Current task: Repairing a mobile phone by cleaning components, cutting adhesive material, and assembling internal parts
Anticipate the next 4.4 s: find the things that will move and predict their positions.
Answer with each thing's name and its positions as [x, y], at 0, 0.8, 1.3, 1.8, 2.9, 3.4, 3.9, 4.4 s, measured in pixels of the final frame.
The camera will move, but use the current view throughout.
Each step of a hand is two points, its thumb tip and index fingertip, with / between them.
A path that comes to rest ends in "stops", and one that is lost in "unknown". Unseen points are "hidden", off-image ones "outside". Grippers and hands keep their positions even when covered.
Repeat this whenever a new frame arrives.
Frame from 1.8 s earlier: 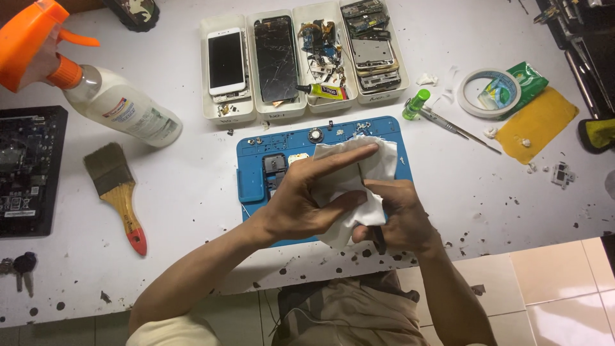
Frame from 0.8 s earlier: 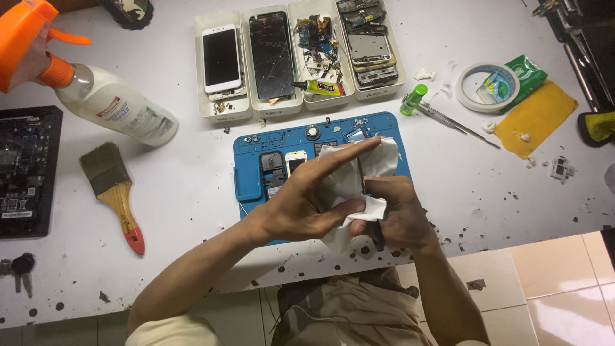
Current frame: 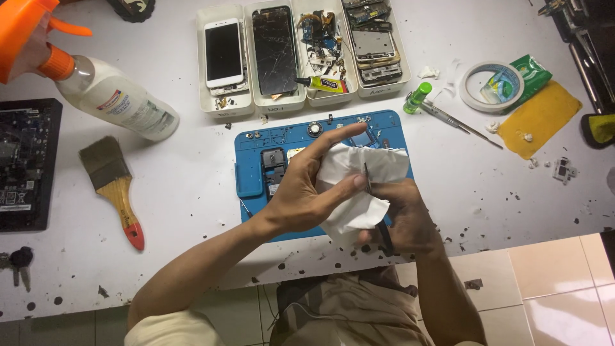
black-handled scissors: [377, 213] [376, 213] [378, 212] [372, 223] [376, 229] [505, 159] [491, 72] [508, 99]
large white tissue sheet: [357, 190] [355, 195] [352, 198] [341, 217] [337, 226] [466, 144] [465, 72] [450, 104]
small white tissue piece: hidden hidden hidden hidden [371, 173] [314, 120] [299, 138] [301, 143]
left hand: [363, 179]/[365, 127] [359, 171]/[357, 161] [356, 172]/[356, 162] [355, 188]/[371, 176] [359, 200]/[381, 174] [313, 159]/[321, 129] [296, 165]/[301, 153] [296, 166]/[302, 156]
right hand: [356, 240]/[345, 195] [353, 239]/[345, 199] [362, 234]/[359, 216] [359, 251]/[368, 232] [360, 268]/[355, 227] [469, 158]/[489, 143] [471, 83]/[484, 72] [480, 112]/[523, 109]

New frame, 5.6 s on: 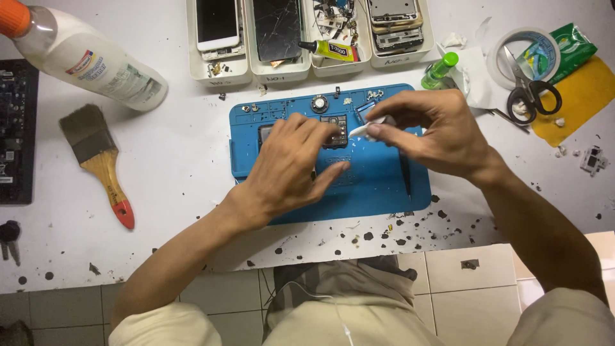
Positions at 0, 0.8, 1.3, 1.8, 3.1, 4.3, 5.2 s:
small white tissue piece: [370, 127] [381, 144] [358, 159] [347, 170] [346, 171] hidden [352, 167]
left hand: [347, 167]/[337, 140] [338, 191]/[338, 155] [337, 183]/[335, 157] stops
right hand: [368, 135]/[365, 116] [387, 149]/[371, 134] [367, 159]/[360, 153] [352, 174]/[345, 170] [350, 172]/[349, 172] [351, 181]/[351, 182] [358, 169]/[353, 167]

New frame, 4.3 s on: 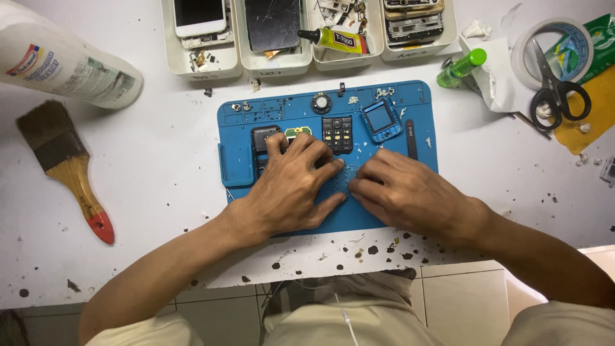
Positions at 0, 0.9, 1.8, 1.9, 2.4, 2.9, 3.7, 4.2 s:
right hand: [356, 191]/[356, 193] [365, 181]/[360, 178] [357, 179]/[356, 178] [358, 193]/[359, 192] [357, 172]/[358, 171] [358, 188]/[359, 187] [358, 183]/[358, 182] [360, 200]/[358, 199]

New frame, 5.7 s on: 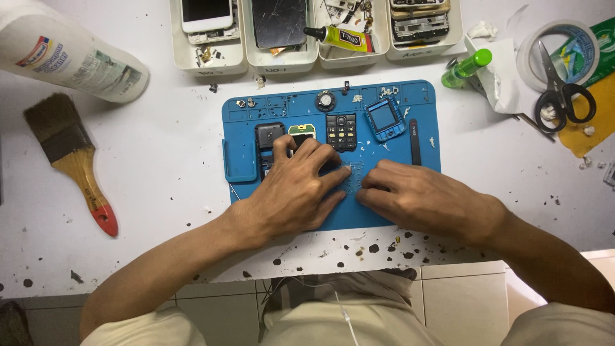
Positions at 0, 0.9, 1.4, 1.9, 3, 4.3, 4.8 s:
small white tissue piece: hidden [353, 175] [352, 173] [351, 170] [383, 144] [357, 186] [356, 169]
left hand: [341, 192]/[345, 174] [344, 192]/[345, 175] [342, 192]/[345, 175] [343, 192]/[347, 175] [343, 199]/[347, 159] [344, 193]/[345, 175] [345, 193]/[345, 176]
right hand: [368, 203]/[363, 201] [357, 177]/[358, 176] [357, 195]/[363, 195] [357, 171]/[359, 170] [389, 153]/[384, 138] [360, 192]/[358, 183] [358, 172]/[358, 163]

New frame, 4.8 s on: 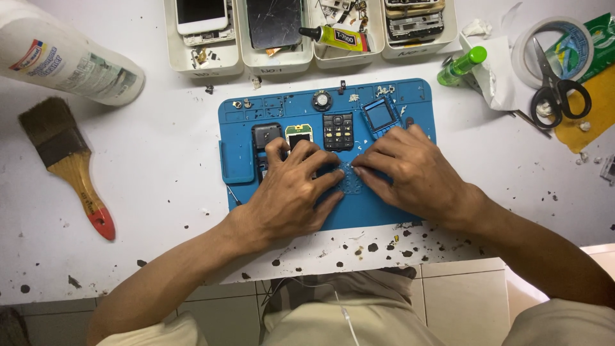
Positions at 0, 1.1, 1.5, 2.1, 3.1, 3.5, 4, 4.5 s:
small white tissue piece: [354, 168] [353, 183] hidden hidden hidden hidden hidden hidden
right hand: [356, 171]/[355, 163] [357, 184]/[356, 181] [360, 195]/[361, 193] [363, 185]/[365, 185] [360, 192]/[364, 191] [358, 195]/[362, 195] [353, 196]/[357, 196] [363, 196]/[367, 196]

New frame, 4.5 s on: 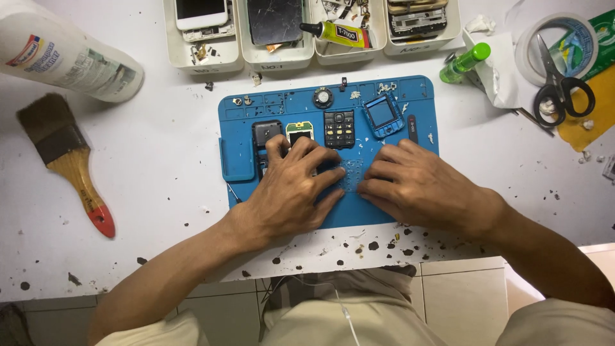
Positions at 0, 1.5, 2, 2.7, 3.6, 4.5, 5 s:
small white tissue piece: hidden [354, 166] [354, 183] [379, 145] [353, 172] [357, 169] [358, 183]
right hand: [364, 194]/[368, 194] [358, 168]/[360, 166] [358, 186]/[359, 184] [389, 139]/[380, 134] [365, 173]/[356, 173] [365, 168]/[361, 171] [363, 183]/[361, 185]

